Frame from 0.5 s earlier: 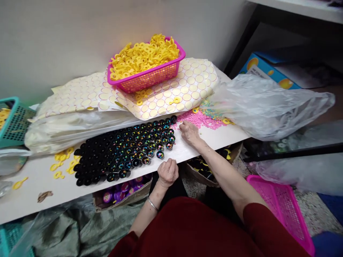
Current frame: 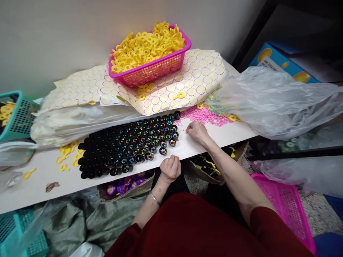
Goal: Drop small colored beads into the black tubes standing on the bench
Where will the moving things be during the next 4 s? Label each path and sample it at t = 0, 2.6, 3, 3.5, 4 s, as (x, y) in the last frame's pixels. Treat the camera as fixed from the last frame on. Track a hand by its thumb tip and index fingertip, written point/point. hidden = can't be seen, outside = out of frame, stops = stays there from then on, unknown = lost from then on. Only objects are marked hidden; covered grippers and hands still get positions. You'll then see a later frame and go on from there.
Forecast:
right hand: (190, 130)/(187, 131) (199, 136)/(203, 144) (200, 128)/(198, 131) (202, 129)/(200, 130) (205, 129)/(202, 131)

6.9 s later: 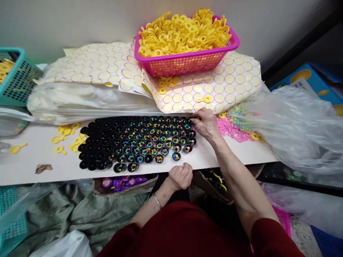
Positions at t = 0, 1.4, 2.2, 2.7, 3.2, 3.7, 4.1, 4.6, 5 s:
small handful of pink beads: hidden hidden hidden hidden hidden hidden hidden (217, 138) (205, 157)
left hand: (190, 172)/(191, 166) (190, 171)/(192, 166) (190, 172)/(191, 166) (190, 172)/(191, 166) (190, 171)/(192, 166) (196, 170)/(198, 168) (217, 160)/(216, 158) (212, 126)/(221, 131) (191, 140)/(212, 143)
right hand: (194, 118)/(192, 119) (200, 131)/(199, 134) (190, 125)/(188, 127) (196, 123)/(194, 126) (218, 132)/(214, 134) (223, 134)/(218, 134) (220, 125)/(220, 120) (220, 134)/(215, 136) (217, 156)/(214, 153)

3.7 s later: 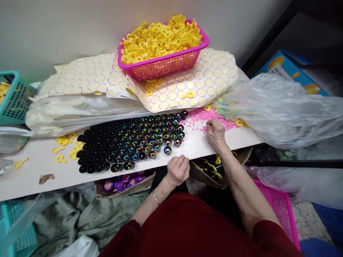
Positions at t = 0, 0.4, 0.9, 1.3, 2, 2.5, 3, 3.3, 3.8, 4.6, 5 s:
small handful of pink beads: hidden hidden (202, 129) (191, 147) (173, 156) (176, 160) (179, 161) (179, 161) (175, 157) (172, 156) (172, 157)
left hand: (187, 161)/(188, 158) (203, 149)/(203, 147) (197, 119)/(204, 122) (178, 134)/(195, 134) (169, 144)/(177, 144) (170, 146)/(182, 149) (173, 146)/(185, 152) (172, 145)/(185, 152) (168, 144)/(182, 147) (167, 144)/(179, 146) (166, 145)/(178, 147)
right hand: (209, 126)/(205, 126) (206, 118)/(206, 114) (204, 125)/(201, 128) (200, 144)/(197, 142) (179, 153)/(175, 154) (184, 161)/(181, 163) (188, 161)/(181, 160) (189, 158)/(184, 159) (180, 131)/(180, 134) (172, 127)/(174, 130) (178, 123)/(176, 125)

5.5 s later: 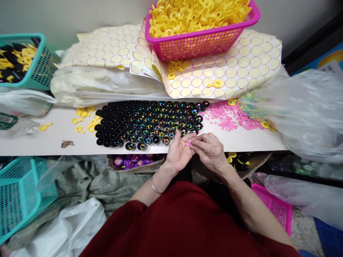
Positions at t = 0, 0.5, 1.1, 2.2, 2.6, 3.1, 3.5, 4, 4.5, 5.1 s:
small handful of pink beads: (189, 143) (189, 145) (190, 150) (192, 151) (191, 153) (191, 151) (192, 150) (195, 151) (196, 152) (192, 155)
left hand: (177, 131)/(197, 132) (178, 131)/(199, 130) (183, 134)/(200, 137) (188, 138)/(203, 141) (189, 140)/(203, 142) (187, 138)/(201, 141) (182, 135)/(201, 138) (185, 136)/(203, 141) (188, 137)/(205, 142) (187, 138)/(204, 142)
right hand: (192, 145)/(189, 145) (192, 147)/(189, 148) (214, 135)/(212, 137) (205, 117)/(203, 119) (190, 115)/(190, 118) (193, 116)/(192, 118) (195, 150)/(193, 150) (201, 149)/(198, 149) (204, 147)/(201, 148) (195, 124)/(194, 127)

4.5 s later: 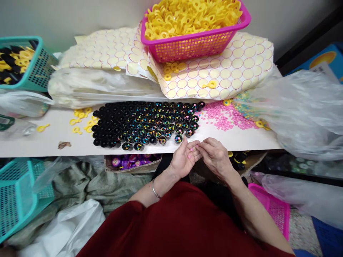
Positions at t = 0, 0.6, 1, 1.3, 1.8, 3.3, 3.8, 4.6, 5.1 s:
small handful of pink beads: (192, 151) (187, 154) (187, 152) (187, 152) (187, 150) (186, 155) (187, 154) hidden hidden
right hand: (199, 146)/(196, 148) (191, 124)/(190, 127) (187, 123)/(187, 127) (187, 123)/(187, 126) (191, 149)/(190, 150) (178, 123)/(179, 126) (178, 123)/(179, 126) (191, 160)/(188, 161) (193, 164)/(186, 163)

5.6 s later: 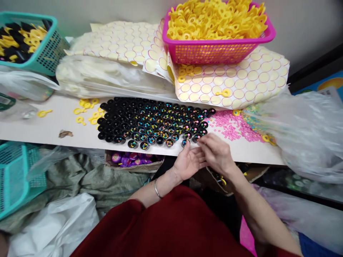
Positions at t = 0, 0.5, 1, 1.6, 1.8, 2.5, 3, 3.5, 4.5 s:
left hand: (189, 141)/(206, 149) (208, 169)/(209, 175) (207, 165)/(207, 171) (206, 165)/(205, 169) (207, 166)/(206, 169) (227, 139)/(225, 142) (230, 139)/(225, 140) (235, 139)/(230, 139) (222, 135)/(227, 137)
right hand: (199, 142)/(194, 144) (188, 120)/(188, 123) (189, 119)/(189, 123) (202, 116)/(199, 118) (229, 127)/(229, 129) (227, 129)/(224, 129) (225, 124)/(221, 122) (229, 121)/(234, 121) (234, 141)/(229, 142)

